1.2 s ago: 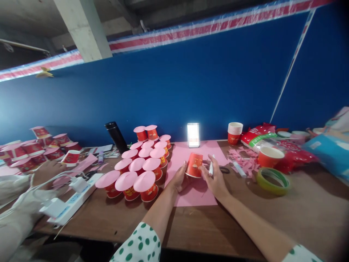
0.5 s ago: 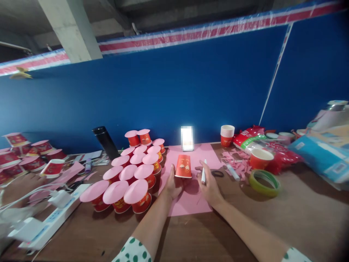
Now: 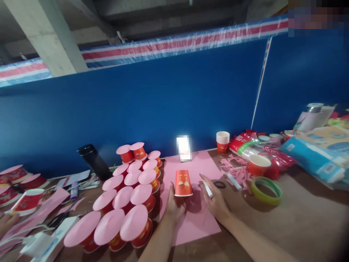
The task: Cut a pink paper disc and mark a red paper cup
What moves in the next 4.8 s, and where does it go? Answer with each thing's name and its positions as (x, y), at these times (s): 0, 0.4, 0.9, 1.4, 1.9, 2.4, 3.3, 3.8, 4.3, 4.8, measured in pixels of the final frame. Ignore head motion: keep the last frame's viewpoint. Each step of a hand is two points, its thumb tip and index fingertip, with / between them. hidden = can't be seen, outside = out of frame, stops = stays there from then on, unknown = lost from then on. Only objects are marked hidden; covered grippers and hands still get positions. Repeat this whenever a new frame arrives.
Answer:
white marker pen: (207, 188) (206, 188) (206, 189) (207, 189) (210, 179) (207, 196) (206, 194) (206, 195) (206, 195) (208, 192)
right hand: (202, 186)/(200, 175) (202, 187)/(199, 176) (200, 187)/(196, 179) (202, 188)/(198, 179) (206, 179)/(203, 179) (203, 196)/(199, 193) (203, 194)/(199, 194) stops

